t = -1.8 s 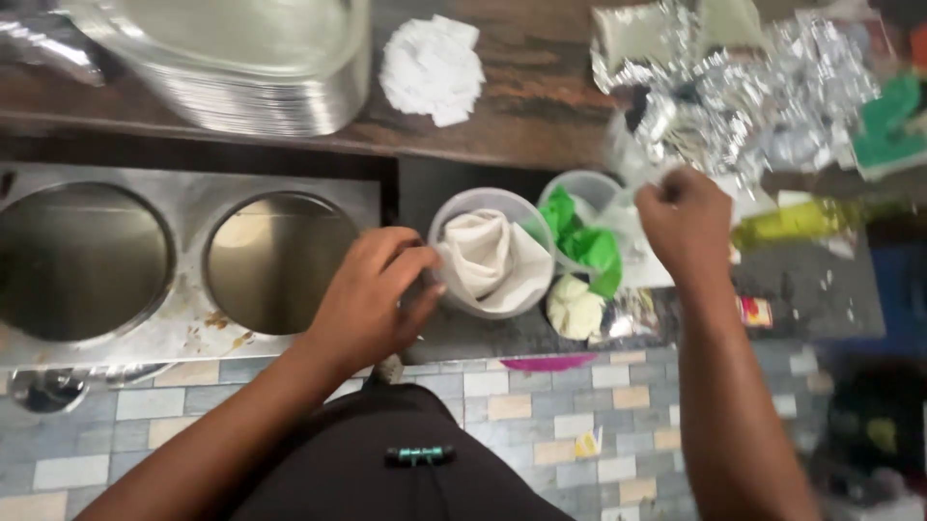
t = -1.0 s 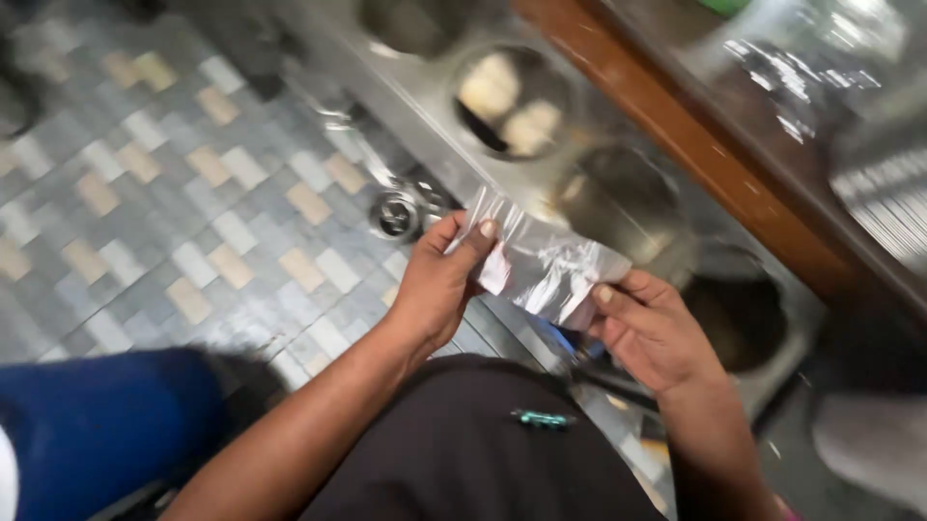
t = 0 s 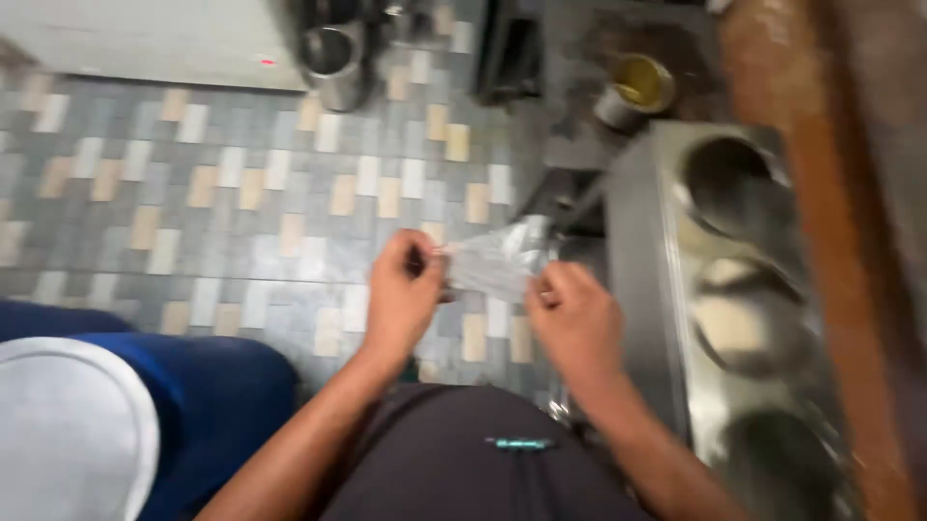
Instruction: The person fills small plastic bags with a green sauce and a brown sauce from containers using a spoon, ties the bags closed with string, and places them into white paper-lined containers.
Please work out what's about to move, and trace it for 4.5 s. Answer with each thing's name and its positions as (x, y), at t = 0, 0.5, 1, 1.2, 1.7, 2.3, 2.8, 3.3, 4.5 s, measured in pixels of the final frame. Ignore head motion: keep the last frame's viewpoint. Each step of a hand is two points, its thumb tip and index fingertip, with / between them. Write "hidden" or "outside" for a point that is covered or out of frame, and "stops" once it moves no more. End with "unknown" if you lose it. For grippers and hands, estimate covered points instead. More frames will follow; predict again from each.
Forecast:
small clear plastic bag: (495, 260) (496, 88) outside outside (623, 12) (649, 48) (642, 44) (633, 67) (685, 30)
long steel spoon: hidden (641, 95) (641, 95) (641, 95) (642, 94) (663, 106) (680, 108) (655, 117) (682, 85)
left hand: (443, 256)/(437, 255) (465, 53)/(461, 66) outside outside (634, 21)/(633, 26) (657, 58)/(661, 54) (653, 58)/(657, 52) (645, 72)/(643, 76) (685, 17)/(683, 25)
right hand: (524, 283)/(541, 289) (543, 94)/(549, 91) (588, 21)/(587, 27) (590, 12)/(589, 8) (645, 91)/(645, 104) (668, 107)/(663, 115) (691, 108)/(687, 113) (656, 120)/(647, 126) (682, 91)/(671, 97)

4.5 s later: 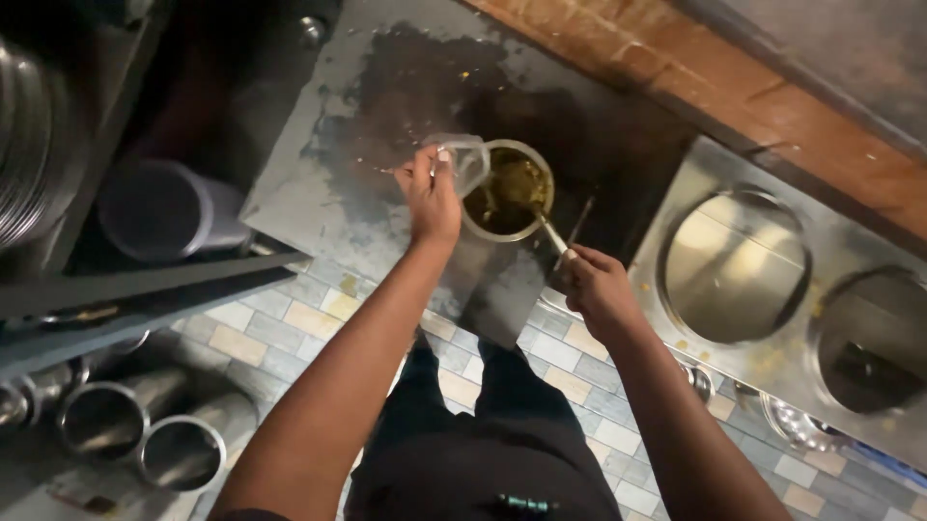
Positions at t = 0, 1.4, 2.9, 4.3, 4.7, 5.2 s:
small clear plastic bag: (459, 162) (461, 196) (442, 170) (409, 233) (401, 238) (415, 228)
long steel spoon: (547, 227) (495, 229) (502, 217) (447, 263) (431, 273) (517, 211)
left hand: (444, 158)/(442, 150) (434, 168)/(440, 162) (429, 165)/(429, 160) (377, 207)/(376, 198) (368, 211)/(376, 205) (395, 209)/(400, 204)
right hand: (570, 254)/(559, 258) (528, 280)/(516, 240) (510, 223)/(511, 227) (462, 319)/(460, 277) (475, 334)/(461, 293) (546, 224)/(540, 213)

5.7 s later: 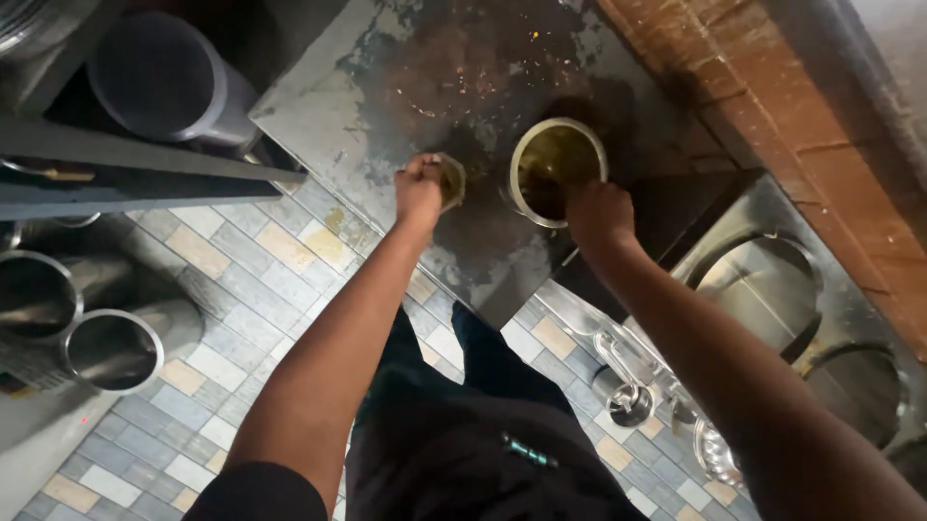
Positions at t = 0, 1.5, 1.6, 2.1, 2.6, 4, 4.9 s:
small clear plastic bag: (448, 181) outside outside outside outside outside outside
steel pot of green sauce: (558, 172) (156, 303) (64, 346) outside outside stops
long steel spoon: (558, 181) (140, 346) (35, 397) outside outside outside outside
left hand: (432, 162)/(437, 158) outside outside outside outside outside outside
right hand: (580, 215)/(583, 212) (142, 321)/(133, 302) (11, 362)/(5, 343) outside outside outside outside

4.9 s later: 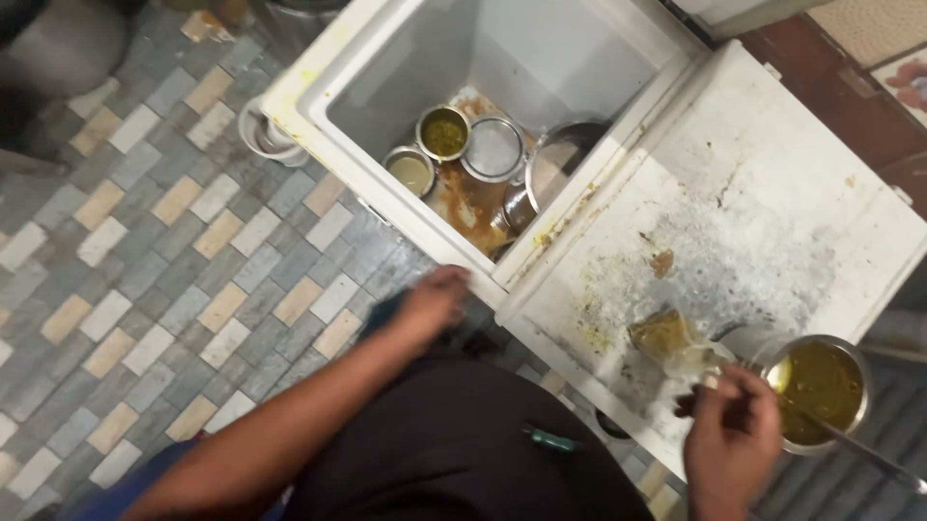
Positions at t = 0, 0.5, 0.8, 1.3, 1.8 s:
left hand: (463, 284)/(470, 279) (299, 50)/(301, 37) (356, 53)/(355, 11) (362, 51)/(358, 22) (368, 70)/(362, 38)
right hand: (714, 379)/(723, 370) (497, 184)/(492, 182) (459, 186)/(466, 189) (440, 189)/(445, 180) (431, 189)/(442, 178)

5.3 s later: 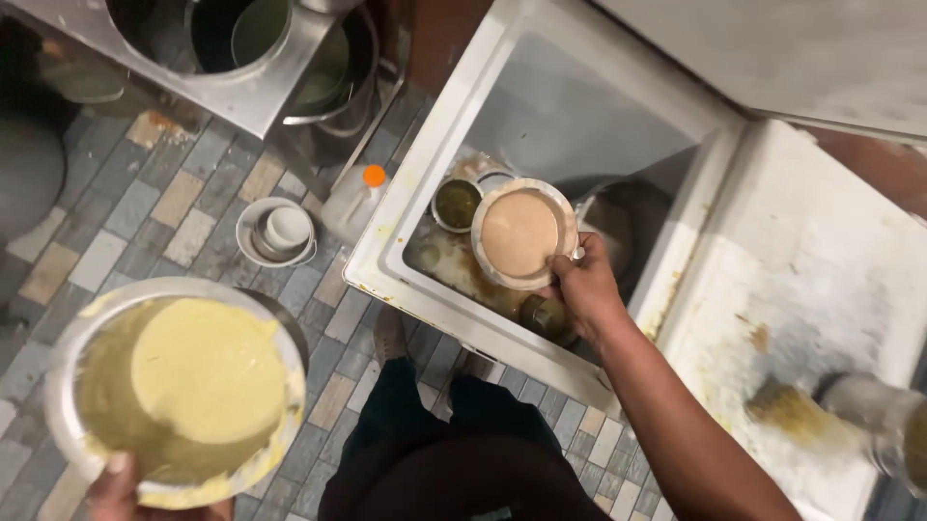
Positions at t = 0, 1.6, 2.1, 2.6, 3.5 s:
steel pot of pale yellow sauce: (180, 391) (646, 466) (623, 405) (705, 494) outside
steel pot of light brown sauce: (523, 233) outside outside outside outside
left hand: (132, 505)/(145, 434) (620, 465)/(622, 426) (597, 420)/(607, 409) unknown
right hand: (550, 253)/(560, 238) outside outside outside outside

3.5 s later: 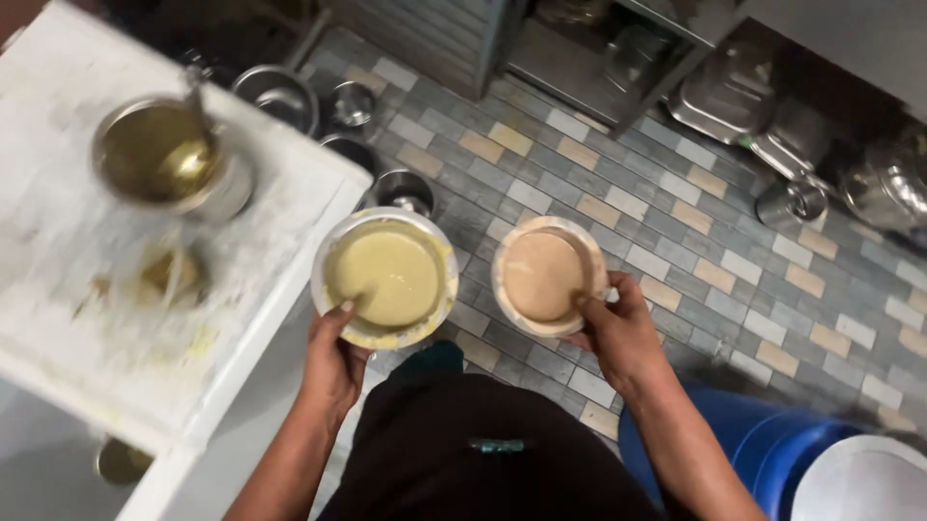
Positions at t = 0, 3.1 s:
steel pot of pale yellow sauce: (385, 276) (494, 65)
steel pot of light brown sauce: (549, 275) (664, 43)
left hand: (350, 303)/(354, 277) (483, 93)/(469, 93)
right hand: (581, 293)/(592, 278) (724, 70)/(715, 60)

